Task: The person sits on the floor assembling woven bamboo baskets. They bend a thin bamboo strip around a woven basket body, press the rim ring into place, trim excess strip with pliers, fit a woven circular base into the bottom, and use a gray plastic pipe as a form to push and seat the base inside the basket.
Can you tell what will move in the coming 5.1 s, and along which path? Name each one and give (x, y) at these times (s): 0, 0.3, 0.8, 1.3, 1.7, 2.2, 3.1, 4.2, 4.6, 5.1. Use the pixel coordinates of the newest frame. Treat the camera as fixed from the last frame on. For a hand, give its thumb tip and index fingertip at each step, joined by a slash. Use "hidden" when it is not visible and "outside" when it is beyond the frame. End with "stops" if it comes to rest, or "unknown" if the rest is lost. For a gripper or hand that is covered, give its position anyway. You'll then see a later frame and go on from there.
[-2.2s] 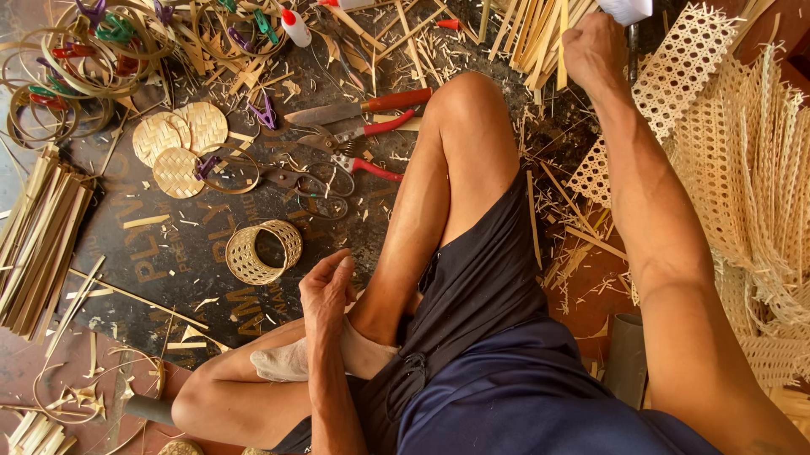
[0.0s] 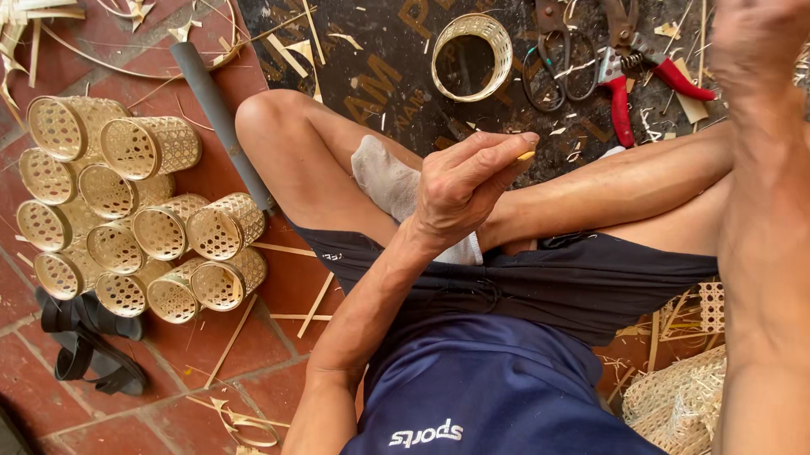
red-handled knife: hidden (605, 223) (565, 223) (579, 237) (584, 235) (623, 263) (644, 287) outside (700, 24) (700, 24)
thin bamboo rim strip: (525, 155) (521, 147) (537, 161) (556, 167) (563, 165) (595, 207) (643, 280) outside (544, 58) (552, 77)
split bamboo strip offcut: hidden hidden hidden hidden hidden hidden (654, 333) outside (304, 22) (304, 22)
left hand: (525, 162)/(529, 138) (525, 157)/(523, 117) (534, 165)/(540, 135) (540, 170)/(552, 158) (540, 175)/(553, 154) (541, 173)/(547, 153) (497, 180)/(507, 156) (320, 3)/(319, 37) (401, 134)/(389, 141) (227, 104)/(213, 103)
right hand: (706, 16)/outside (632, 214)/(612, 140) (575, 223)/(561, 159) (594, 242)/(570, 188) (600, 234)/(575, 182) (579, 216)/(564, 153) (641, 331)/(651, 259) outside (573, 34)/(567, 35) (615, 77)/(588, 86)

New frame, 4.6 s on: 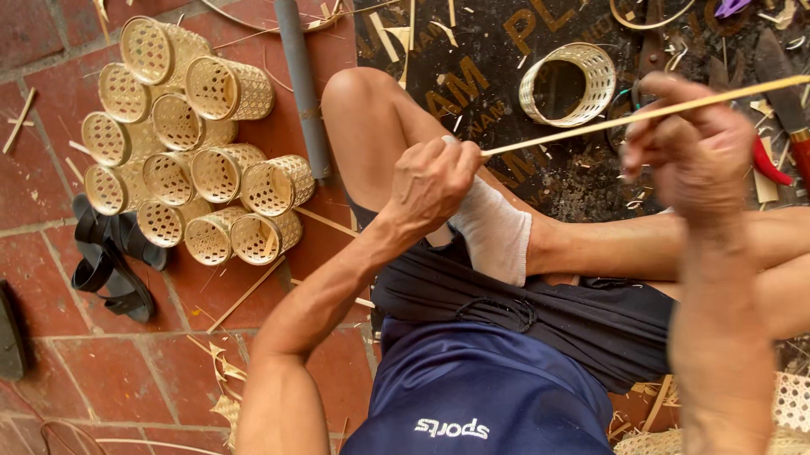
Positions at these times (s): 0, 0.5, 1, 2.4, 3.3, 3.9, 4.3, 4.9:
thin bamboo rim strip: (639, 118) (642, 138) (645, 182) (607, 264) (637, 343) (630, 281) (595, 290) (602, 245)
gray plastic pipe: (302, 88) (295, 82) (473, 101) (664, 330) (682, 393) (708, 280) (677, 309) (521, 249)
left hand: (475, 151)/(462, 155) (308, 76)/(294, 72) (477, 144)/(464, 90) (570, 311)/(584, 294) (591, 342)/(622, 328) (605, 289)/(620, 251) (581, 277)/(588, 309) (467, 269)/(463, 216)
right hand: (673, 102)/(665, 101) (707, 155)/(676, 156) (717, 212)/(684, 206) (662, 339)/(637, 306) (654, 292)/(637, 287) (675, 321)/(737, 280) (615, 308)/(653, 270) (628, 232)/(647, 195)

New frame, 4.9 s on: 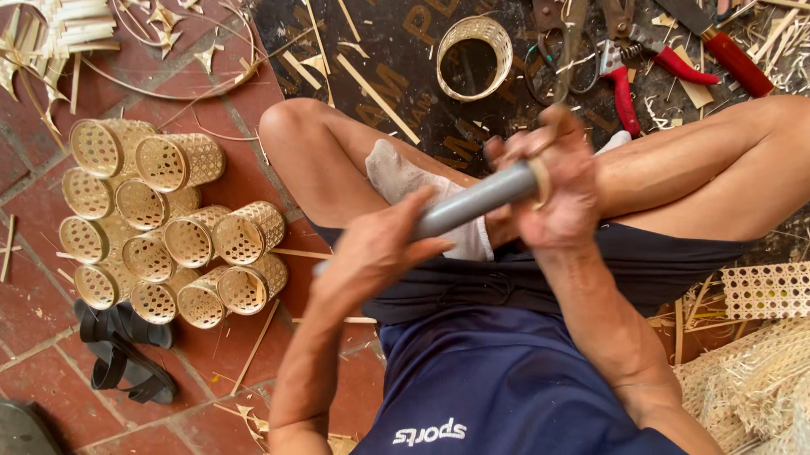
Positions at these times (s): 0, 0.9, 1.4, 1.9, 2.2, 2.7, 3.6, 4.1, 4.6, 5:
thin bamboo rim strip: (542, 181) (495, 188) (531, 229) (483, 168) (448, 169) (441, 140) (407, 125) (368, 97) (494, 134) (500, 143)
gray plastic pipe: (462, 206) (270, 99) stops
red-handled pruning pliers: (633, 57) (633, 57) (633, 57) (624, 58) (652, 36) (525, 222) (530, 255) (628, 59) stops
left hand: (435, 246)/(417, 198) (477, 192)/(480, 173) (468, 170)/(466, 154) (441, 173)/(446, 163) (423, 203)/(436, 191) (448, 201)/(450, 194) (461, 226)/(446, 213) (409, 190)/(405, 179) (451, 198)/(448, 188) (465, 222)/(467, 205)
right hand: (560, 160)/(566, 119) (502, 163)/(499, 139) (691, 64)/(720, 39) (607, 85)/(663, 24) (623, 72)/(631, 51) (520, 243)/(510, 175) (541, 262)/(534, 223) (621, 88)/(641, 50) (564, 131)/(555, 98) (559, 212)/(549, 194)

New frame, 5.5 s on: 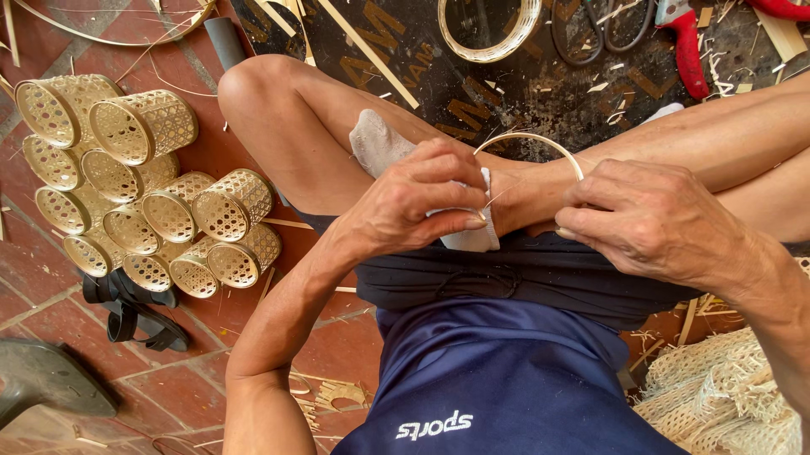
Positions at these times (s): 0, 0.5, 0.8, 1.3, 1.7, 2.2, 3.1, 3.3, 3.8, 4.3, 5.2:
thin bamboo rim strip: (529, 136) (617, 141) (630, 155) (612, 158) (626, 135) (559, 63) outside outside (522, 61) (514, 58) (542, 7)
open-ended woven basket body: (489, 19) (489, 19) (489, 19) (489, 19) (489, 19) (489, 19) (512, 25) (507, 22) (526, 49) (512, 46) (506, 11)
left hand: (476, 225)/(481, 195) (461, 57)/(467, 27) outside outside (480, 58)/(465, 59) (476, 128)/(490, 101) (503, 77)/(517, 64) (501, 69)/(506, 66) (483, 59)/(492, 63) unknown
right hand: (578, 233)/(570, 217) (649, 226)/(659, 221) (658, 228)/(669, 223) (645, 231)/(652, 225) (660, 206)/(665, 202) (617, 167)/(623, 154) (544, 98)/(539, 86) (544, 94)/(540, 83) (550, 89)/(547, 81) (511, 107)/(523, 104) (490, 78)/(508, 73)

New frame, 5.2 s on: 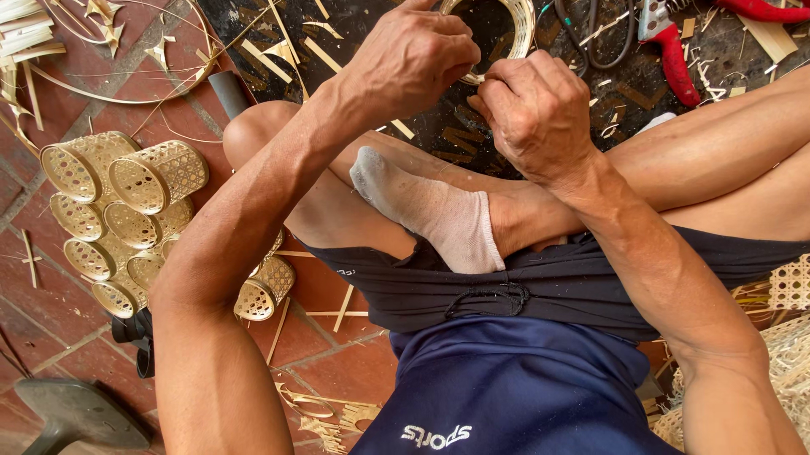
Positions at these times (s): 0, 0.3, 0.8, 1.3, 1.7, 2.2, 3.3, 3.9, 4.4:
thin bamboo rim strip: (521, 28) (502, 34) (470, 74) outside outside outside (432, 7) (437, 30) (436, 29)
open-ended woven basket body: (487, 35) (467, 39) (447, 45) (431, 28) (433, 26) (438, 25) (439, 34) (441, 41) (442, 49)
left hand: (459, 66)/(460, 63) (461, 68)/(450, 71) (443, 91)/(447, 82) (438, 107)/(442, 85) (437, 98)/(431, 94) (437, 103)/(426, 97) (434, 109)/(429, 95) (432, 106)/(422, 101) (435, 109)/(434, 93)
right hand: (479, 99)/(495, 93) (481, 92)/(497, 87) (475, 89)/(489, 80) (469, 85)/(470, 71) (460, 69)/(455, 57) (459, 67)/(458, 61) (485, 89)/(467, 76) (483, 85)/(485, 80) (489, 94)/(484, 83)

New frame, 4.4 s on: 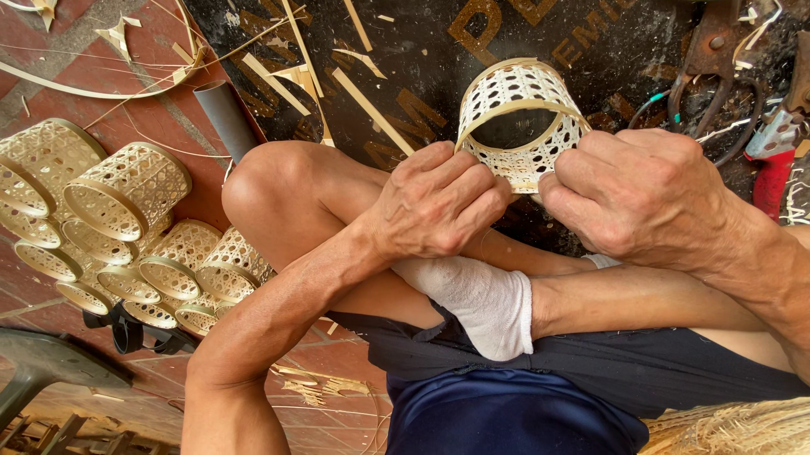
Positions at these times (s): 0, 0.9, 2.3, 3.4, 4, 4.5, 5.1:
thin bamboo rim strip: (521, 105) (546, 68) (534, 78) (555, 126) (546, 107) (554, 120) hidden
open-ended woven basket body: (520, 125) (540, 117) (532, 127) (546, 169) (535, 154) (548, 166) (541, 149)
left hand: (496, 197)/(502, 185) (491, 120)/(473, 55) (532, 69)/(495, 72) (502, 131)/(513, 84) (494, 106)/(495, 93) (502, 133)/(499, 107) (493, 122)/(495, 91)
right hand: (565, 193)/(564, 182) (583, 150)/(610, 106) (555, 87)/(591, 95) (595, 144)/(596, 127) (610, 85)/(644, 75) (696, 26)/outside (582, 160)/(617, 103)

